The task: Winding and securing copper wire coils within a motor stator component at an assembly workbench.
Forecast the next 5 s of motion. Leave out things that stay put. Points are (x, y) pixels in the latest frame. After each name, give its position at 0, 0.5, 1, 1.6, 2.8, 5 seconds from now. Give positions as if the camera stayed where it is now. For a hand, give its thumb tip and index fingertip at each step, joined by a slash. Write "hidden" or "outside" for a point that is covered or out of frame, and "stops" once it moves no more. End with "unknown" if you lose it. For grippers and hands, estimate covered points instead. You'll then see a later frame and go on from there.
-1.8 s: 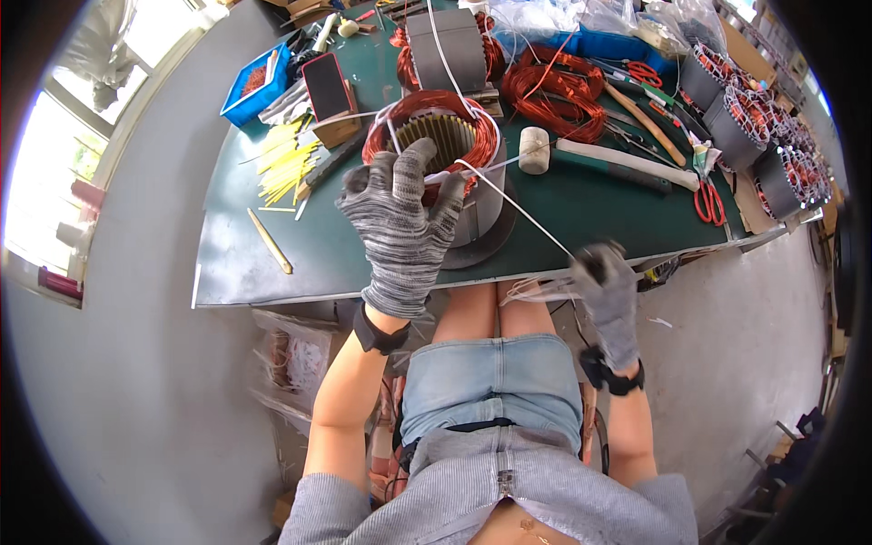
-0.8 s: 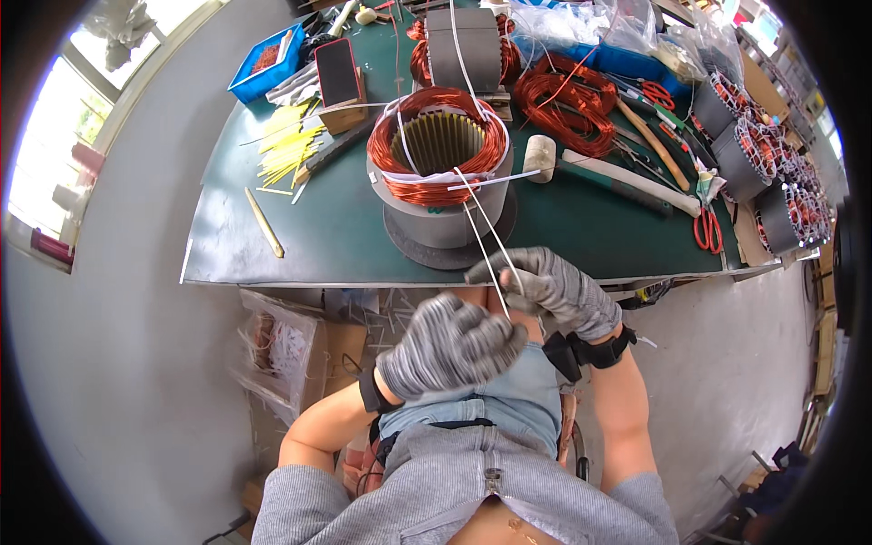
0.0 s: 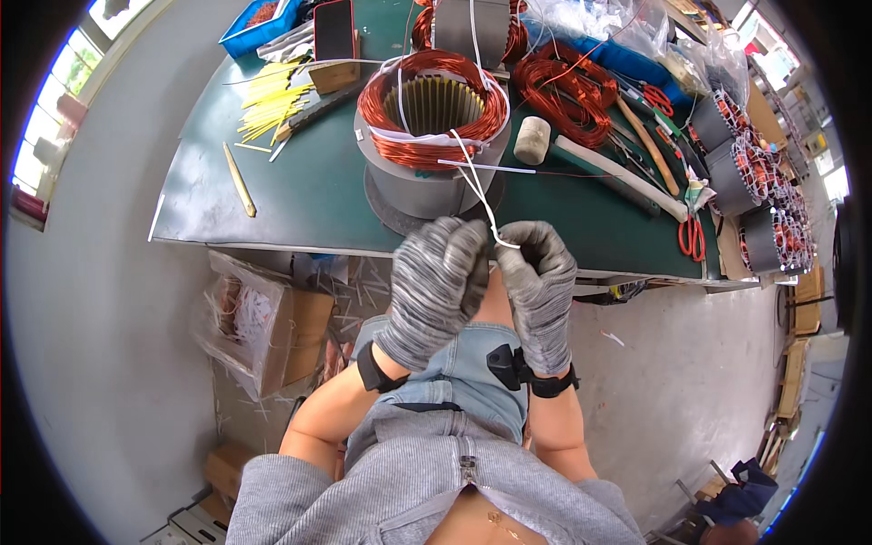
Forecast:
grey motor stator with copper coils: (435, 128) (435, 128) (445, 115) (439, 109) (438, 109) (442, 117)
white binding cord: (488, 211) (486, 242) (482, 206) (470, 185) (473, 185) (492, 186)
left hand: (475, 255)/(479, 224) (457, 184)/(459, 167) (428, 165)/(437, 127) (414, 158)/(426, 143) (429, 175)/(441, 147) (445, 174)/(457, 144)
right hand: (502, 243)/(501, 238) (514, 332)/(511, 324) (506, 210)/(514, 192) (468, 160)/(475, 153) (466, 150)/(484, 146) (522, 172)/(500, 170)

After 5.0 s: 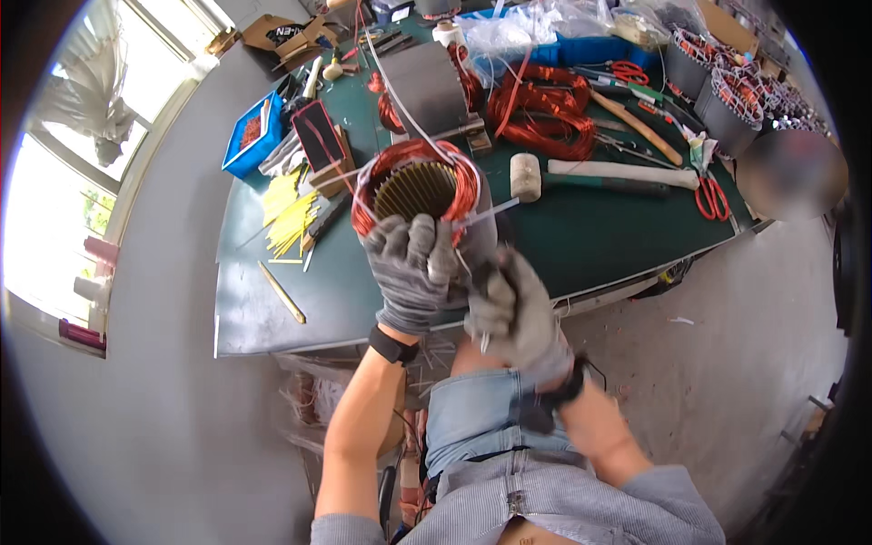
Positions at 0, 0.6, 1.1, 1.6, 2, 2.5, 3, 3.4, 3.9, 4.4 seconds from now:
grey motor stator with copper coils: (425, 199) (421, 198) (428, 204) (426, 202) (420, 204) (423, 205) (441, 215) (434, 208) (424, 202) (421, 201)
white binding cord: (466, 267) (454, 268) (526, 249) (491, 272) (514, 280) (545, 281) (552, 334) (522, 324) (490, 328) (514, 309)
left hand: (447, 248)/(445, 220) (436, 248)/(432, 222) (439, 253)/(436, 232) (441, 236)/(429, 221) (431, 244)/(421, 231) (419, 251)/(418, 231) (416, 251)/(421, 220) (434, 234)/(441, 199) (447, 229)/(432, 216) (449, 228)/(439, 215)
right hand: (498, 235)/(474, 245) (489, 217)/(483, 251) (585, 255)/(567, 260) (504, 247)/(501, 220) (578, 240)/(566, 225) (669, 270)/(669, 249) (714, 280)/(710, 267) (626, 255)/(615, 243) (487, 234)/(483, 225) (506, 190)/(476, 178)

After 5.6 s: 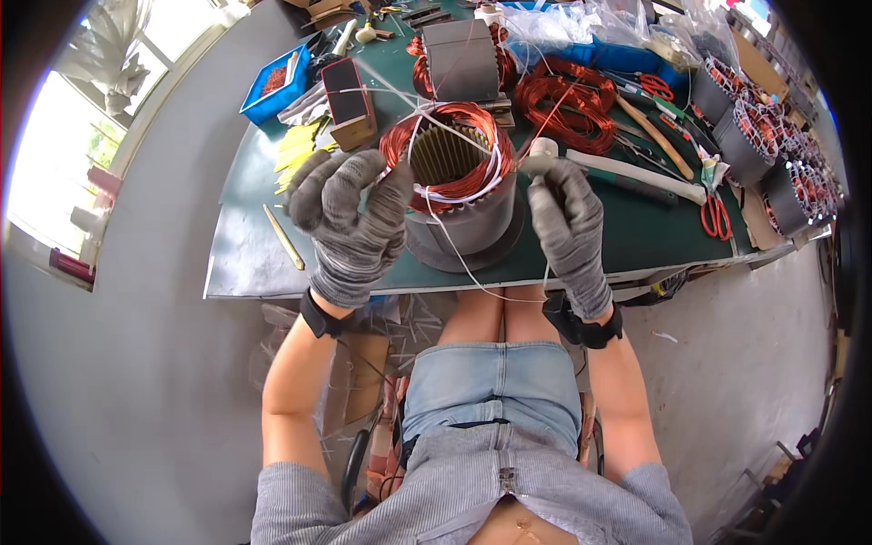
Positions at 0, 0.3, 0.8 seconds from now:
left hand: (406, 181)/(423, 161) (447, 201)/(450, 178) (441, 169)/(457, 153)
right hand: (536, 185)/(524, 169) (520, 147)/(503, 131) (511, 136)/(509, 122)

